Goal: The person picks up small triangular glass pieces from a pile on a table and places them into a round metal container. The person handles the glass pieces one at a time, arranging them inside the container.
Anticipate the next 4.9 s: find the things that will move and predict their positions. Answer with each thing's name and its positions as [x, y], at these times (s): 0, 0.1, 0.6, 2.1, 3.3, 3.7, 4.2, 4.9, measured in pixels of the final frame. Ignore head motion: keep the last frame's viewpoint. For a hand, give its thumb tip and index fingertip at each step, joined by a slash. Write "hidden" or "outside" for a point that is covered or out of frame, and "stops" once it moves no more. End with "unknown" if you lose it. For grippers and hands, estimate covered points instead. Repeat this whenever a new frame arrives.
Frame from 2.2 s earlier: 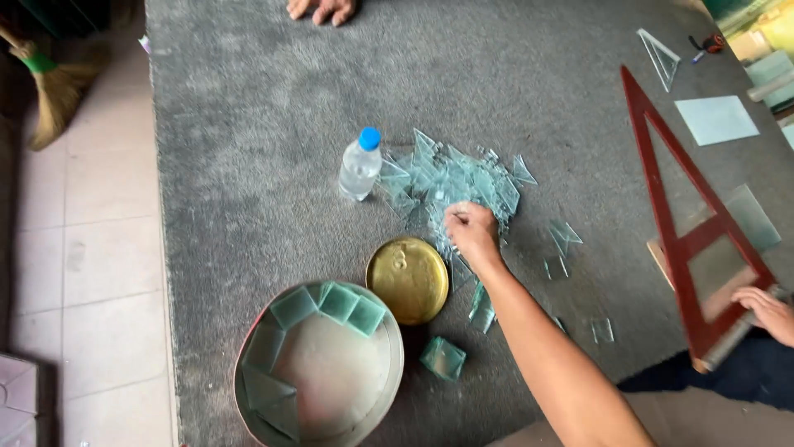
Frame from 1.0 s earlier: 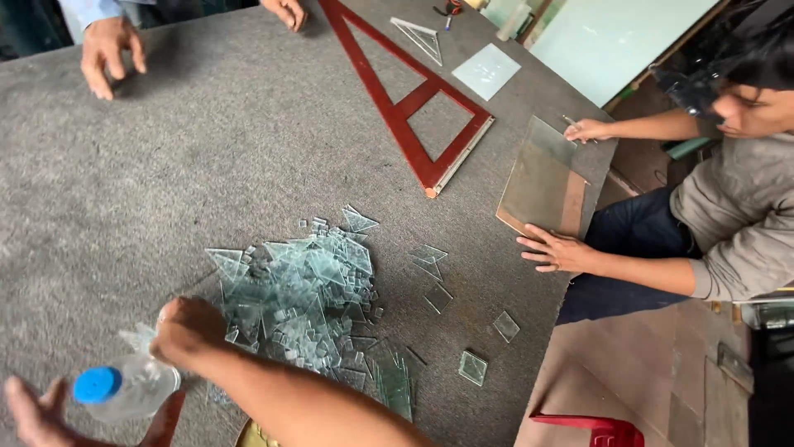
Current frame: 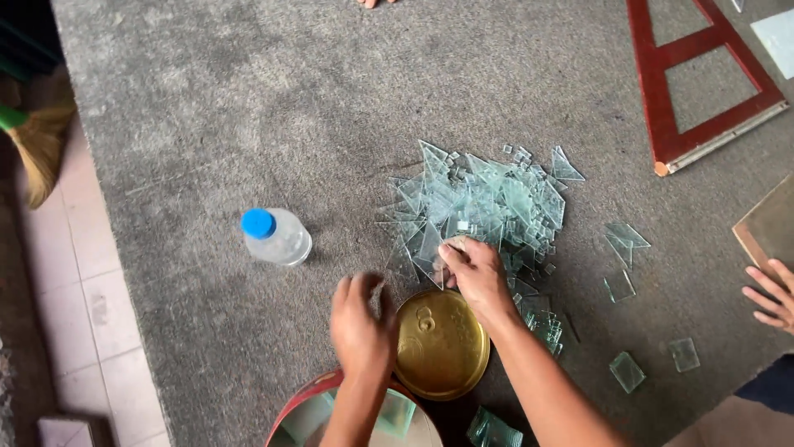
stack of triangular glass pieces: [433, 255] [437, 261] [411, 282] outside outside outside outside outside
left hand: [384, 288]/[381, 283] [403, 271]/[380, 258] [388, 290]/[391, 283] [340, 440]/[351, 446] outside outside outside outside
right hand: [442, 252]/[436, 253] [446, 258]/[443, 258] [425, 268]/[422, 267] [400, 243]/[410, 230] outside outside outside outside

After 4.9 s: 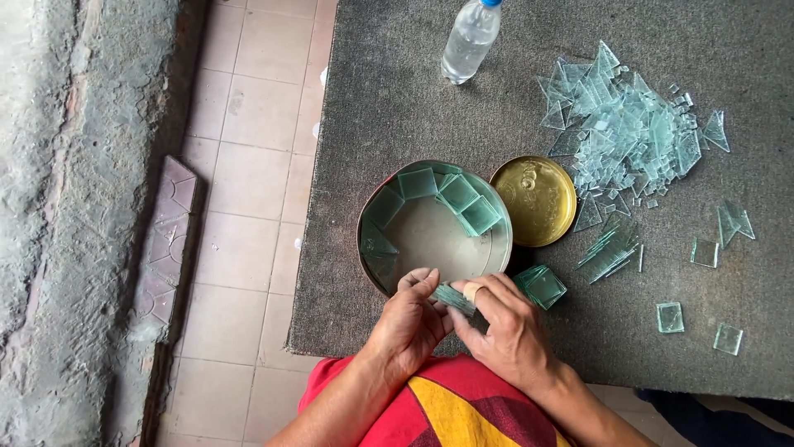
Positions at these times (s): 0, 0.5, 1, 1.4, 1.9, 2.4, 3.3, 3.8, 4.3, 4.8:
stack of triangular glass pieces: [453, 299] [434, 279] [443, 337] [410, 302] [432, 324] [425, 308] [388, 271] [387, 270] [378, 252] [378, 252]
left hand: [436, 272]/[425, 272] [428, 280]/[434, 261] [437, 332]/[447, 325] [395, 298]/[400, 273] [399, 305]/[401, 305] [392, 295]/[395, 294] [353, 305]/[352, 298] [366, 306]/[369, 294] [360, 280]/[351, 270] [495, 243]/[487, 221]
right hand: [451, 307]/[452, 286] [452, 286]/[450, 279] [461, 333]/[445, 347] [421, 308]/[414, 304] [417, 338]/[425, 314] [425, 317]/[418, 296] [393, 277]/[394, 274] [396, 281]/[396, 274] [544, 204]/[536, 194] [569, 106]/[591, 100]

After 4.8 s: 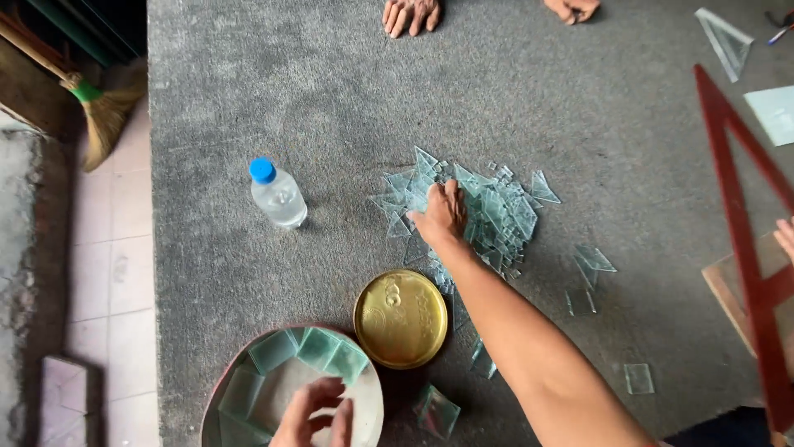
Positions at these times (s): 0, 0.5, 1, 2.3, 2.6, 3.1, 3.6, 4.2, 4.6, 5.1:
stack of triangular glass pieces: hidden [461, 214] [444, 239] [364, 272] [351, 273] [349, 282] [349, 268] [348, 268] [324, 261] [331, 266]
left hand: [360, 402]/[343, 381] [401, 181]/[387, 165] [394, 191]/[386, 197] [353, 249]/[368, 253] [338, 250]/[360, 257] [339, 259]/[353, 255] [306, 250]/[352, 239] [350, 264]/[345, 257] [325, 252]/[323, 248] [295, 254]/[334, 242]
right hand: [409, 215]/[427, 203] [462, 214]/[464, 215] [441, 247]/[446, 241] [402, 237]/[409, 230] [405, 245]/[407, 240] [417, 218]/[418, 212] [393, 237]/[396, 235] [404, 205]/[405, 195] [398, 183]/[398, 187] [421, 168]/[438, 162]

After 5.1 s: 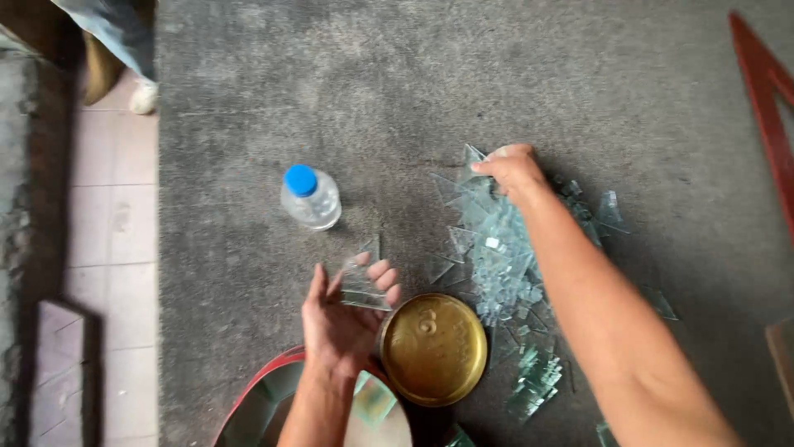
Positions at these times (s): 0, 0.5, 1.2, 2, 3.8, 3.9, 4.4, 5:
stack of triangular glass pieces: [362, 286] [373, 297] outside outside outside outside outside outside
left hand: [321, 265]/[369, 257] [319, 275]/[376, 263] [332, 403]/[401, 392] outside outside outside outside outside
right hand: [472, 165]/[493, 160] [421, 274]/[420, 263] [424, 446]/outside outside outside outside outside outside

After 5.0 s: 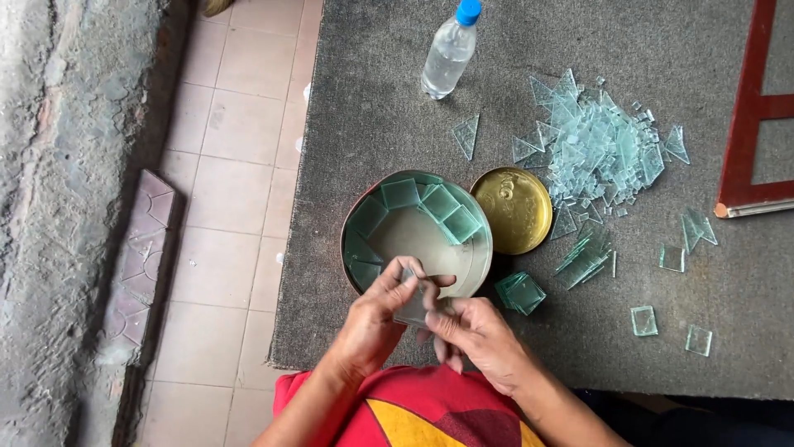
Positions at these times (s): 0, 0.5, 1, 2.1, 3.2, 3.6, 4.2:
stack of triangular glass pieces: [416, 302] [397, 271] [365, 252] [370, 260] [374, 247] [374, 247] hidden
left hand: [416, 277]/[418, 279] [347, 270]/[340, 243] [325, 296]/[311, 284] [365, 234]/[371, 223] [354, 279]/[363, 220] [493, 270]/[488, 246] [549, 139]/[547, 132]
right hand: [423, 318]/[426, 336] [404, 283]/[412, 286] [362, 250]/[364, 247] [379, 264]/[378, 245] [457, 220]/[462, 203] [575, 154]/[581, 163] [566, 171]/[568, 170]

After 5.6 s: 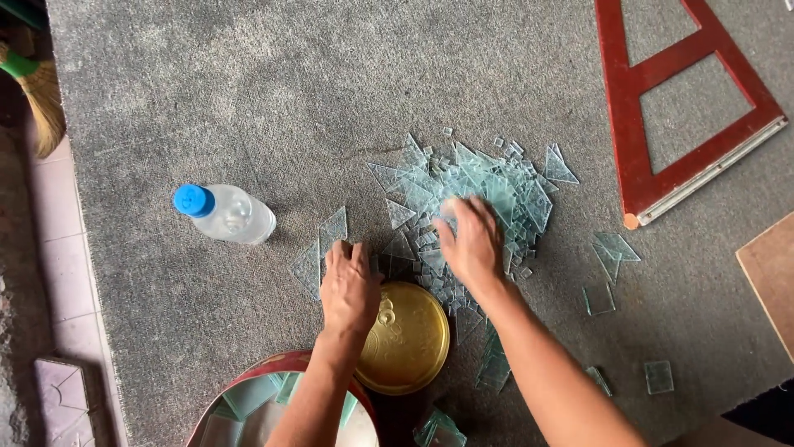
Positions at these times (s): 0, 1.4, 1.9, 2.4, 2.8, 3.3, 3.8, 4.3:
stack of triangular glass pieces: hidden [362, 277] [351, 293] [343, 306] [342, 343] outside outside outside
left hand: [379, 275]/[359, 250] [346, 249]/[364, 254] unknown
right hand: [436, 217]/[443, 213] [391, 161]/[418, 150] [379, 190]/[378, 187] [390, 155]/[378, 157] [370, 310]/[363, 297] outside outside outside

